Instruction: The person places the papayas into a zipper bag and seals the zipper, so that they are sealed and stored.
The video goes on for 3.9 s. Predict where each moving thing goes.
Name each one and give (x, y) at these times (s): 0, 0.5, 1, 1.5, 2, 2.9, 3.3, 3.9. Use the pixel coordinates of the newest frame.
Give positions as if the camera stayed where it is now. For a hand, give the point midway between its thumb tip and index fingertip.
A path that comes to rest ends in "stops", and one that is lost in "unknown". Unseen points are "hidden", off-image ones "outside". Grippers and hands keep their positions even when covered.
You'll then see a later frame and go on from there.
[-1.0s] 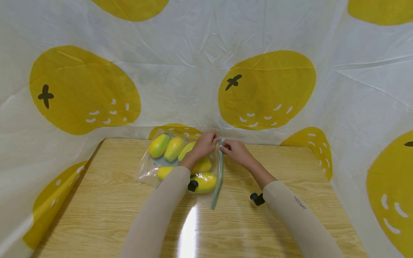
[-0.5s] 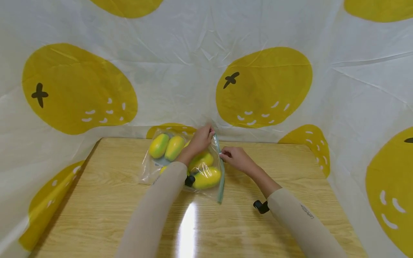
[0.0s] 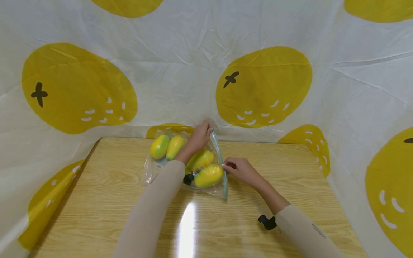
clear zipper bag of papayas: (187, 162) (188, 162) (189, 162) (190, 164) (191, 165) (190, 164) (195, 165) (211, 166)
left hand: (216, 129) (215, 128) (215, 126) (216, 131) (211, 137) (157, 153) (161, 157) (177, 159)
right hand: (227, 169) (230, 183) (234, 195) (237, 192) (238, 162) (228, 158) (233, 160) (252, 162)

